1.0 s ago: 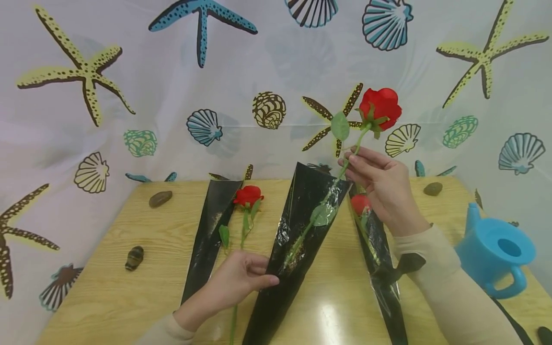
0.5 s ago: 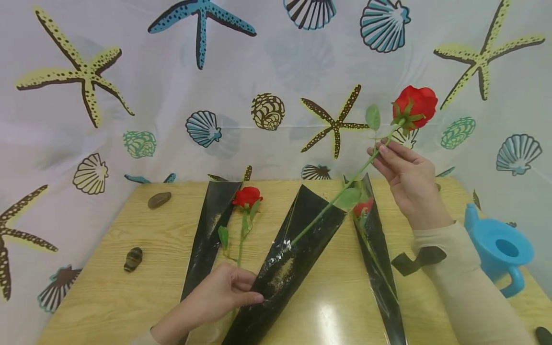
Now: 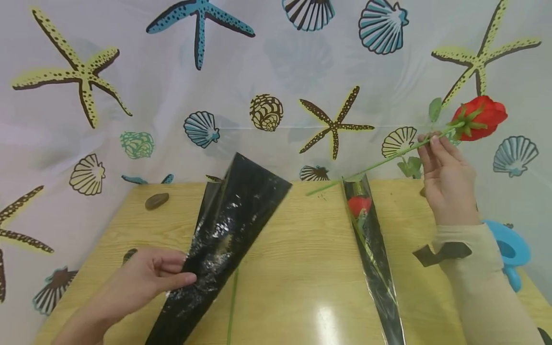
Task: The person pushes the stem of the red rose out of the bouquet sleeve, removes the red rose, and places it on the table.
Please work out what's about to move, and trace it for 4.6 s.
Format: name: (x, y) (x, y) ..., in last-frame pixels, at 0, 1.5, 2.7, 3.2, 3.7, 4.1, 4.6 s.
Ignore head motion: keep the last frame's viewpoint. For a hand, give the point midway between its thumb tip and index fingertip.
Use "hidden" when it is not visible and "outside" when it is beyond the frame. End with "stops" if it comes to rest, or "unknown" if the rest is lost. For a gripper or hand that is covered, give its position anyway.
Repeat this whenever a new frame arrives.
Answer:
red rose with green stem: (427, 141) (310, 230) (317, 221) stops
black plastic bouquet sleeve: (217, 244) (279, 254) (279, 238) stops
red rose with green stem: (363, 234) (363, 234) (363, 234) (363, 234) (358, 234) (361, 209) (360, 187)
black bouquet sleeve with gold trim: (375, 261) (375, 261) (375, 261) (375, 261) (370, 260) (365, 229) hidden
left hand: (187, 264) (254, 229) (311, 218) (333, 255) (337, 258) (334, 239) (314, 241)
right hand: (402, 138) (296, 225) (349, 190) (345, 214) (338, 218) (345, 193) (347, 179)

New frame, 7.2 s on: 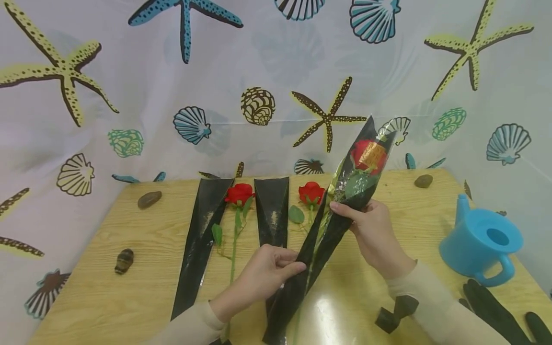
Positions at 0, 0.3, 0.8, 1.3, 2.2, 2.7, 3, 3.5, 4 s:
red rose with green stem: (348, 190) (344, 199) (340, 206) (340, 204) (331, 193) (348, 177) (346, 177) (343, 197) (341, 201)
black bouquet sleeve with gold trim: (326, 235) (320, 239) (316, 245) (315, 244) (317, 235) (324, 239) (321, 236) (319, 245) (316, 248)
left hand: (288, 251) (281, 256) (273, 259) (275, 256) (292, 251) (281, 264) (294, 245) (291, 265) (286, 265)
right hand: (312, 196) (315, 195) (315, 194) (308, 198) (297, 207) (314, 190) (310, 191) (322, 181) (315, 190)

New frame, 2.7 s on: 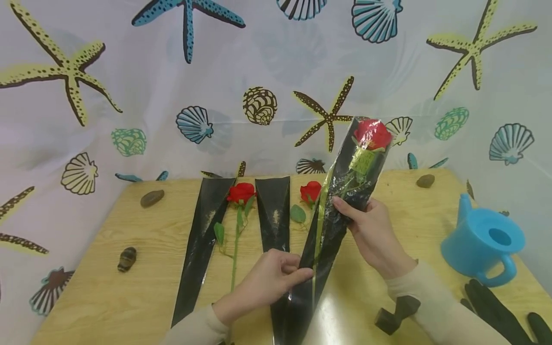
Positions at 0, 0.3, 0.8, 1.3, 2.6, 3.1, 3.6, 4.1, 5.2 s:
red rose with green stem: (349, 176) (347, 177) (344, 196) (343, 200) (353, 190) (342, 202) (342, 205) (342, 203) (345, 182)
black bouquet sleeve with gold trim: (325, 238) (322, 235) (320, 244) (318, 247) (319, 245) (316, 252) (314, 259) (309, 261) (315, 256)
left hand: (282, 263) (295, 244) (292, 264) (288, 264) (287, 265) (291, 258) (280, 260) (291, 255) (282, 252)
right hand: (315, 190) (311, 190) (323, 181) (317, 189) (314, 195) (317, 188) (315, 192) (305, 206) (310, 195)

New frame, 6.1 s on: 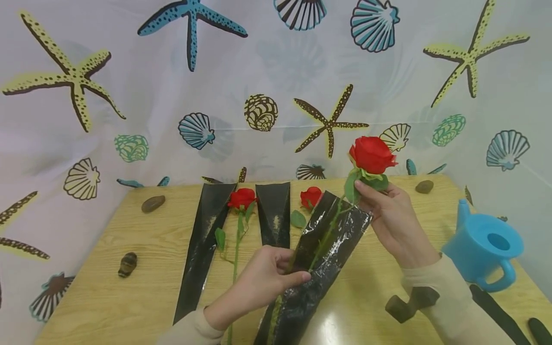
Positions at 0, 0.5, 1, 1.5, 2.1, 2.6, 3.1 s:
red rose with green stem: (342, 201) (348, 201) (363, 193) (386, 188) (371, 218) (377, 235) (385, 243)
black bouquet sleeve with gold trim: (314, 268) (312, 273) (299, 280) (276, 278) (287, 249) (337, 253) (351, 260)
left hand: (279, 261) (280, 272) (275, 280) (241, 274) (259, 224) (309, 206) (318, 216)
right hand: (334, 177) (340, 174) (359, 169) (381, 167) (352, 199) (357, 214) (364, 226)

